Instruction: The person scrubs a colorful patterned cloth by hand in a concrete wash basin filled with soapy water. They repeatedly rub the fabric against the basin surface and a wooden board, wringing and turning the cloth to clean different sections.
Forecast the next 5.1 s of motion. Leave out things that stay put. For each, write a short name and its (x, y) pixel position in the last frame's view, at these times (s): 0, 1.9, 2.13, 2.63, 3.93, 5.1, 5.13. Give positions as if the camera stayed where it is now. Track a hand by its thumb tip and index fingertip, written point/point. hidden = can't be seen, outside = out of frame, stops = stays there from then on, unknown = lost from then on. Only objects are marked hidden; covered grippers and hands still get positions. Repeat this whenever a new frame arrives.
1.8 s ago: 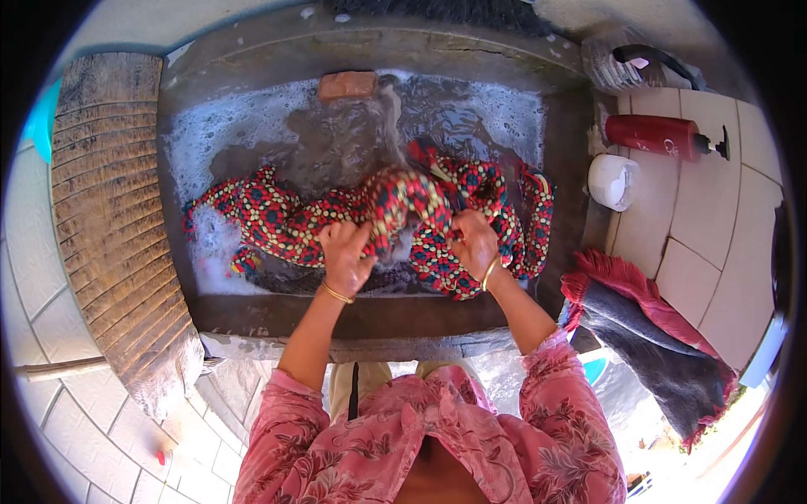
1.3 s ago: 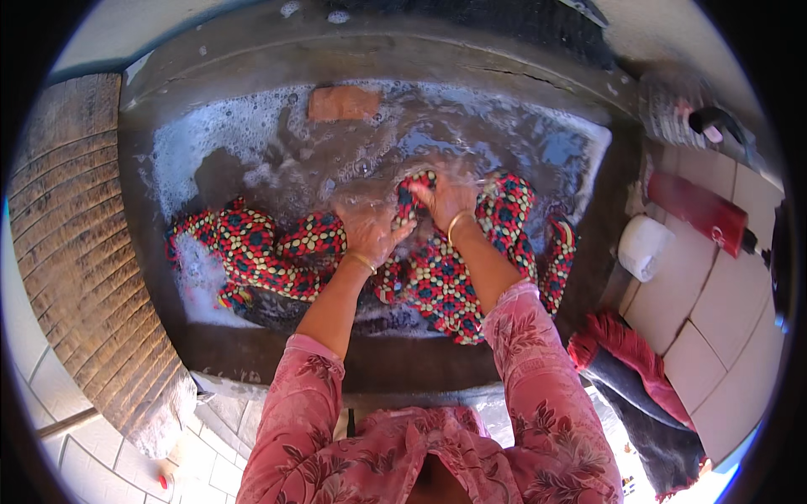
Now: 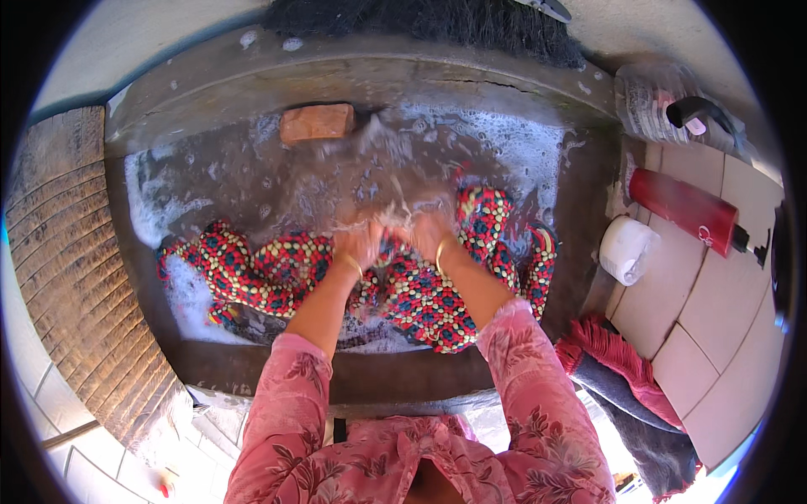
red, green and yellow patterned woven cloth: (366, 258) (333, 229) (335, 248) (308, 258) (294, 215) (341, 246) (348, 241)
left hand: (382, 223)/(375, 222) (385, 193)/(368, 186) (357, 214)/(345, 190) (307, 319)/(286, 316) (285, 286)/(270, 312) (402, 305)/(375, 284) (403, 299)/(377, 279)
right hand: (386, 231)/(408, 223) (404, 191)/(426, 187) (406, 188)/(427, 175) (327, 250)/(332, 202) (314, 279)/(311, 214) (389, 368)/(378, 343) (392, 363)/(382, 340)

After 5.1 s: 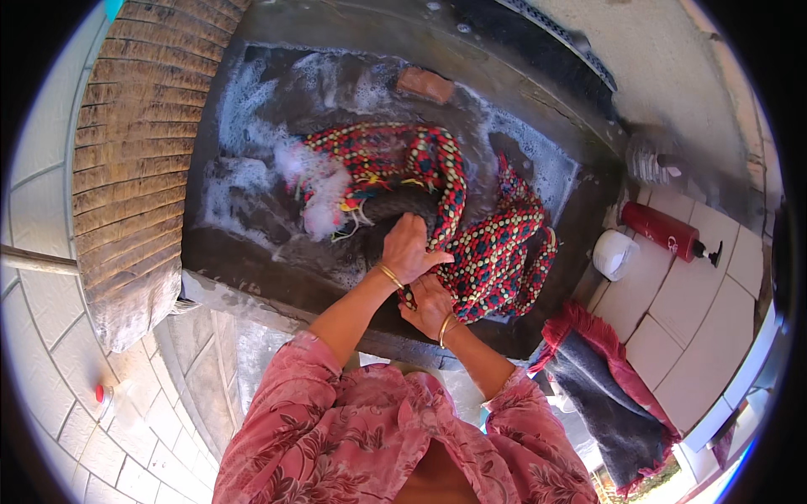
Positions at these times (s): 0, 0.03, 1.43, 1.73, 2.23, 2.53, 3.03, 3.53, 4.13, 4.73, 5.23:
red, green and yellow patterned woven cloth: (410, 183) (416, 182) (423, 170) (369, 131) (359, 135) (361, 159) (386, 203) (382, 212) (371, 188) (358, 219) (371, 196)
left hand: (441, 249)/(426, 223) (441, 246)/(427, 221) (316, 117)/(326, 113) (246, 84)/(260, 69) (302, 122)/(294, 127) (284, 116)/(272, 111) (348, 238)/(358, 233) (369, 204)/(356, 167) (367, 134)/(340, 98) (361, 182)/(348, 177) (339, 117)/(329, 105)
right hand: (408, 306)/(408, 277) (413, 301)/(413, 276) (460, 181)/(477, 153) (450, 208)/(442, 168) (356, 203)/(381, 174) (348, 219)/(349, 204) (408, 153)/(428, 135) (391, 197)/(410, 175) (381, 159)/(396, 167) (364, 185)/(376, 193) (390, 158)/(402, 157)

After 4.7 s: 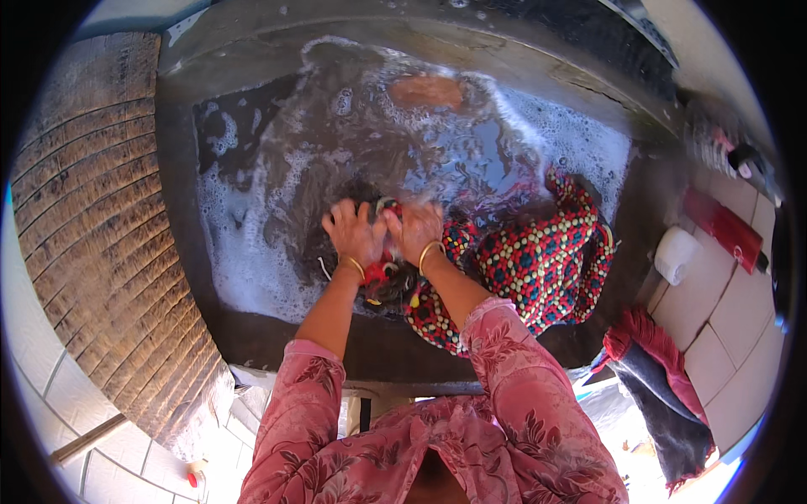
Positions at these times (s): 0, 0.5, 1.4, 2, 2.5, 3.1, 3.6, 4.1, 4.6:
red, green and yellow patterned woven cloth: (388, 258) (396, 232) (390, 266) (368, 241) (430, 268) (422, 240) (405, 250) (431, 242) (416, 220)
left hand: (380, 216)/(364, 211) (329, 151)/(313, 136) (383, 237)/(365, 235) (311, 217)/(302, 207) (456, 305)/(426, 268) (412, 195)/(379, 175) (348, 228)/(349, 219) (442, 261)/(398, 242) (374, 173)/(346, 176)
right hand: (384, 220)/(401, 220) (404, 185)/(419, 174) (385, 221)/(397, 210) (341, 192)/(367, 165) (444, 264)/(458, 227) (398, 156)/(415, 150) (426, 232)/(429, 210) (440, 240)/(459, 206) (386, 147)/(412, 138)

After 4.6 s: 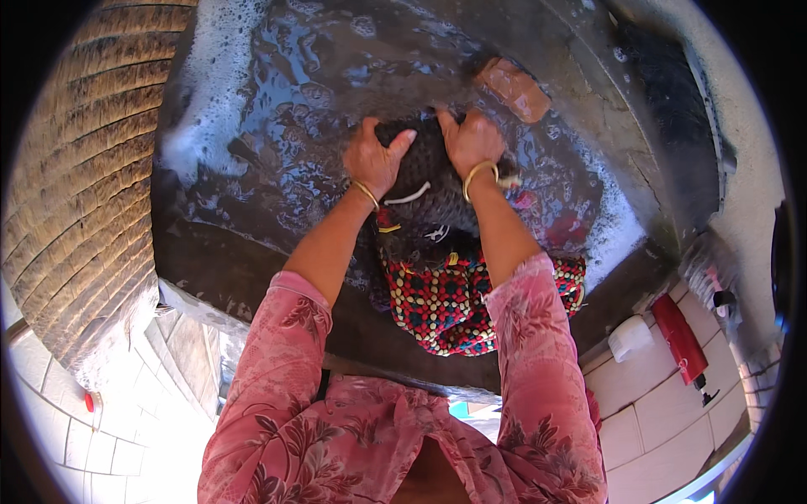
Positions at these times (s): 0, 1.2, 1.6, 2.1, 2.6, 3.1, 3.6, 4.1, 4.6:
red, green and yellow patterned woven cloth: (426, 202) (428, 231) (422, 204) (407, 256) (424, 274) (428, 227) (426, 242) (421, 271) (416, 246)
left hand: (413, 137)/(378, 124) (429, 230)/(412, 194) (420, 146)/(397, 130) (346, 195)/(341, 185) (402, 276)/(375, 249) (385, 171)/(370, 165) (389, 181)/(364, 187) (417, 266)/(398, 224) (424, 174)/(395, 168)
right hand: (436, 119)/(461, 124) (435, 201)/(459, 179) (438, 141)/(462, 143) (429, 279)/(437, 269) (431, 285)/(488, 261) (441, 168)/(476, 160) (463, 202)/(486, 192) (406, 288)/(420, 279) (431, 193)/(447, 193)

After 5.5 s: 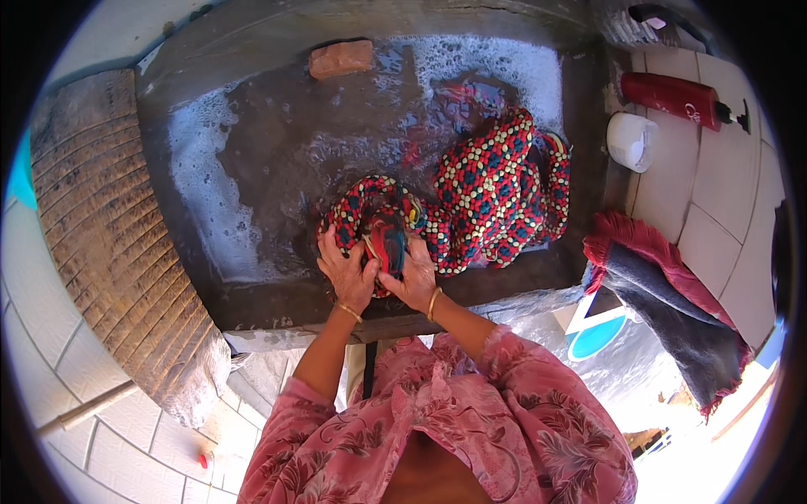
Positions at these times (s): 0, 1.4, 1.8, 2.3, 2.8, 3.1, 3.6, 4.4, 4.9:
red, green and yellow patterned woven cloth: (385, 233) (383, 237) (375, 225) (367, 210) (371, 203) (378, 202) (342, 184) (350, 216) (414, 335)
left hand: (377, 254)/(361, 239) (394, 262)/(375, 237) (386, 205)/(370, 191) (381, 166)/(366, 159) (369, 291)/(378, 258) (366, 236)/(364, 210) (247, 193)/(226, 179) (351, 237)/(357, 230) (391, 360)/(387, 346)
right hand: (377, 273)/(388, 243) (391, 266)/(398, 239) (388, 203)/(400, 199) (391, 176)/(406, 172) (422, 211)/(427, 173) (418, 214)/(423, 175) (401, 209)/(422, 176) (404, 275)/(404, 255) (521, 349)/(525, 326)

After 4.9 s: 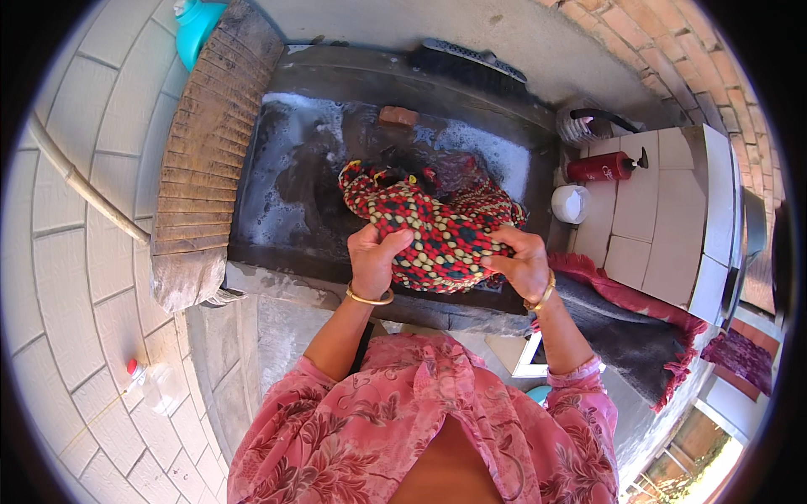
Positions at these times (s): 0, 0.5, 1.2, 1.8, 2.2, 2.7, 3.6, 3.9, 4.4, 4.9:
red, green and yellow patterned woven cloth: (422, 227) (440, 196) (399, 215) (400, 212) (402, 207) (456, 206) (462, 224) (457, 223) (405, 197) (397, 192)
left hand: (406, 235)/(406, 227) (482, 250)/(478, 240) (382, 239)/(369, 240) (381, 229)/(386, 234) (418, 261)/(419, 251) (535, 275)/(537, 247) (468, 291)/(464, 268) (467, 279)/(475, 252) (369, 243)/(375, 223) (356, 212)/(333, 182)
right hand: (483, 264)/(485, 244) (523, 270)/(524, 253) (432, 256)/(439, 239) (404, 232)/(417, 224) (450, 257)/(440, 248) (567, 240)/(559, 229) (502, 278)/(514, 267) (499, 238)/(504, 244) (414, 214)/(418, 205) (422, 188)/(430, 185)

